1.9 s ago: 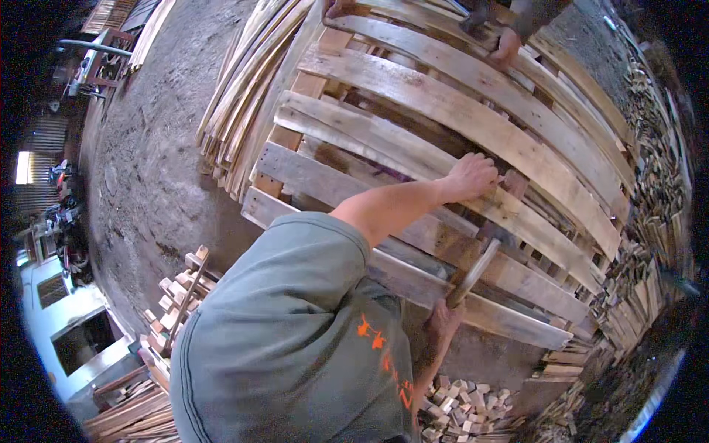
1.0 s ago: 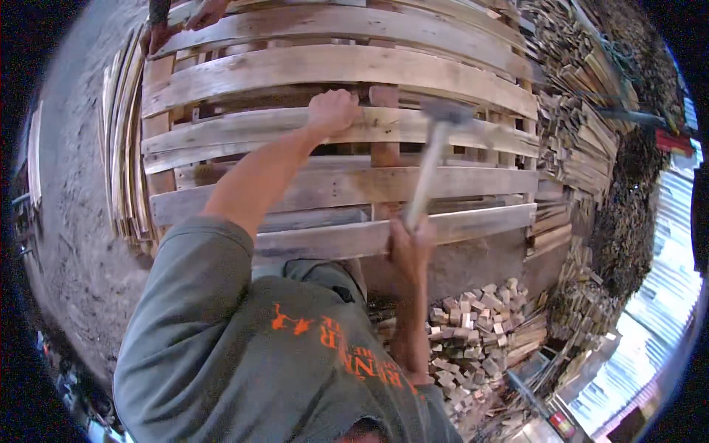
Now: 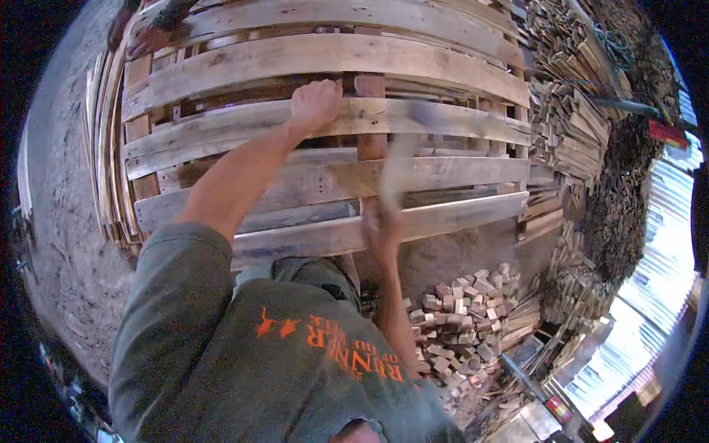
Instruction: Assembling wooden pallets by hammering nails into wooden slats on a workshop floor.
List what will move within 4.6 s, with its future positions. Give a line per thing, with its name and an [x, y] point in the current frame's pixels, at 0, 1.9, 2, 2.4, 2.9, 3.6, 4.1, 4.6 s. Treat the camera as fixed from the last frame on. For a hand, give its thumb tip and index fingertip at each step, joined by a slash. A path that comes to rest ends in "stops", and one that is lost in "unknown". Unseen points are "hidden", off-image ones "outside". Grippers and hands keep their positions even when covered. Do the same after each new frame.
claw hammer with wooden handle: [403, 155] [454, 135] [616, 202] [389, 148] [385, 157] [387, 149] [398, 152] [386, 157]
bunch of metal nails: hidden hidden hidden hidden hidden hidden [350, 135] [346, 115]
left hand: [344, 89]/[334, 96] [340, 91]/[331, 102] [337, 86]/[328, 97] [339, 92]/[332, 95] [339, 88]/[329, 97] [331, 95]/[330, 91] [347, 109]/[355, 116] [341, 98]/[351, 105]
right hand: [394, 217]/[403, 213] [403, 193]/[407, 200] [511, 214]/[508, 212] [371, 196]/[375, 198] [360, 210]/[363, 212] [370, 210]/[374, 213] [386, 208]/[393, 205] [380, 212]/[381, 211]

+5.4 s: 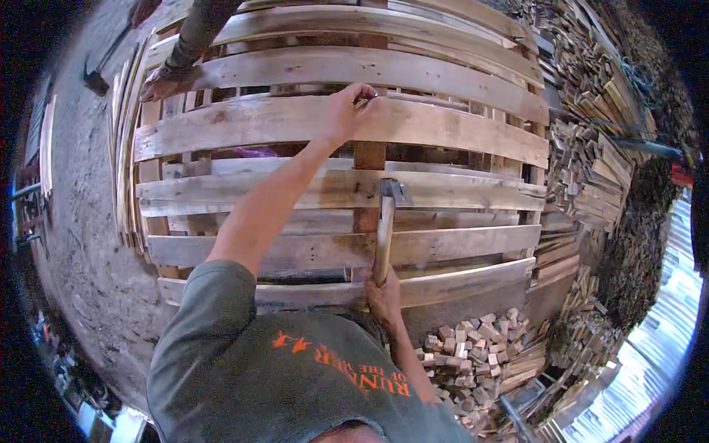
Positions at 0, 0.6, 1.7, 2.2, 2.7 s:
claw hammer with wooden handle: [385, 225] [426, 140] [447, 149] [434, 166] [407, 148]
left hand: [375, 103]/[370, 95] [375, 117]/[376, 107] [364, 98]/[360, 94] [364, 100]/[357, 98] [332, 85]/[327, 82]
right hand: [370, 276]/[375, 272] [395, 214]/[403, 206] [415, 210]/[424, 207] [406, 229]/[416, 220] [395, 209]/[408, 205]

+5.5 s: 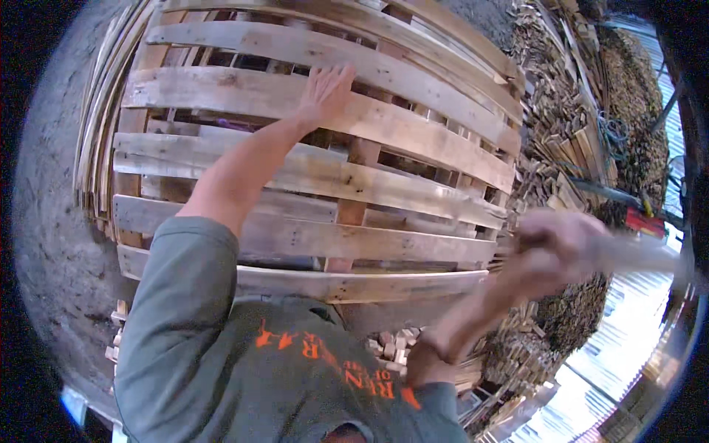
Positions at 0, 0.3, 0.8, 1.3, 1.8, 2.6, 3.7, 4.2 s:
claw hammer with wooden handle: [642, 255] [392, 156] [412, 219] [378, 215] [309, 214] [199, 131] [161, 78] [166, 96]
bunch of metal nails: hidden hidden hidden [253, 200] [177, 184] [158, 78] [140, 93] [146, 94]
left hand: [346, 85]/[349, 71] [358, 90]/[360, 74] [338, 75]/[335, 65] [244, 190]/[246, 178] [167, 172]/[173, 164] [164, 69]/[161, 71] [146, 81]/[149, 86] [153, 81]/[161, 94]
right hand: [542, 213]/[529, 213] [375, 216]/[380, 223] [370, 270]/[379, 266] [356, 253]/[365, 249] [295, 256]/[305, 256] [204, 202]/[208, 197] [163, 146]/[171, 136] [181, 145]/[186, 139]

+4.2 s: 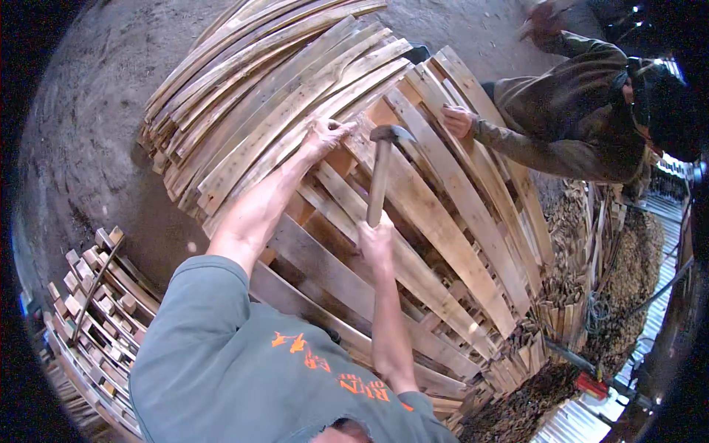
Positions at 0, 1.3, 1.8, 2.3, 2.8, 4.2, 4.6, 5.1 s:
claw hammer with wooden handle: [380, 171] [395, 168] [380, 176] [355, 249] [349, 244] [358, 220] [357, 202] [359, 205]
bunch of metal nails: [335, 127] hidden hidden [284, 142] [294, 171] [325, 170] stops
left hand: [354, 127]/[345, 139] [358, 127]/[345, 137] [343, 114]/[328, 116] [280, 132]/[281, 128] [305, 163]/[306, 161] [336, 171]/[332, 166] stops
right hand: [373, 224]/[378, 221] [367, 222]/[371, 223] [359, 228]/[362, 227] [346, 298]/[347, 291] [337, 294]/[340, 291] [343, 276]/[351, 267] [346, 259]/[351, 250] [348, 265]/[350, 257]

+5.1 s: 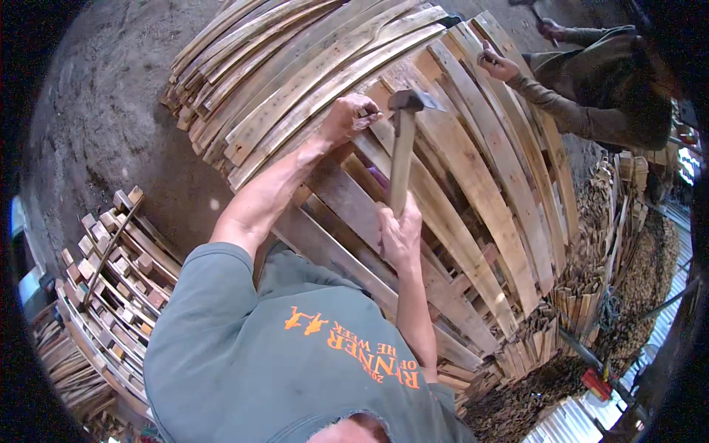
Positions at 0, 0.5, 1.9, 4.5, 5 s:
claw hammer with wooden handle: [402, 147] [395, 148] [434, 152] [420, 168] [600, 317]
left hand: [381, 117]/[376, 112] [379, 116]/[375, 111] [385, 75]/[367, 87] [389, 80]/[375, 87] [388, 79]/[374, 86]
right hand: [388, 209]/[390, 201] [383, 207]/[391, 205] [400, 212]/[406, 210] [410, 216]/[413, 210] [498, 223]/[492, 215]

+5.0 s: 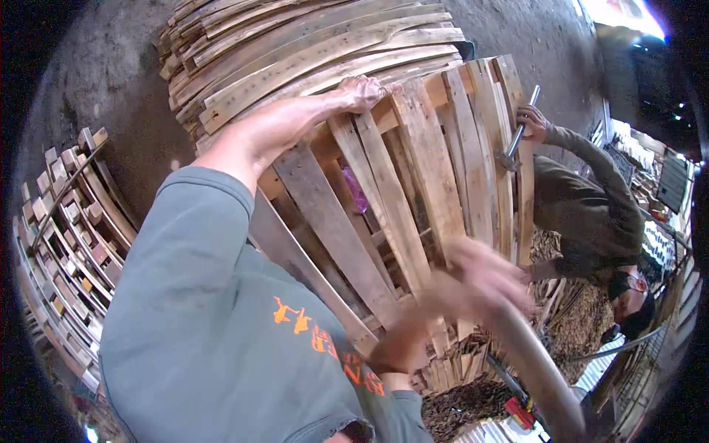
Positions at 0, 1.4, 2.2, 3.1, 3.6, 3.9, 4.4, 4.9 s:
claw hammer with wooden handle: [537, 371] [370, 207] [369, 180] [394, 186] [414, 197] [381, 178] [380, 199] [366, 187]
left hand: [389, 92]/[370, 93] [336, 127]/[338, 123] [349, 135]/[347, 128] [347, 135]/[348, 128] [347, 137]/[346, 129] [349, 137]/[350, 129] [328, 132]/[377, 106] [334, 126]/[366, 112]
right hand: [465, 274]/[461, 264] [339, 249]/[343, 248] [337, 239]/[345, 235] [347, 238]/[354, 236] [348, 239]/[359, 237] [345, 235]/[349, 232] [344, 251]/[348, 249] [340, 239]/[345, 236]

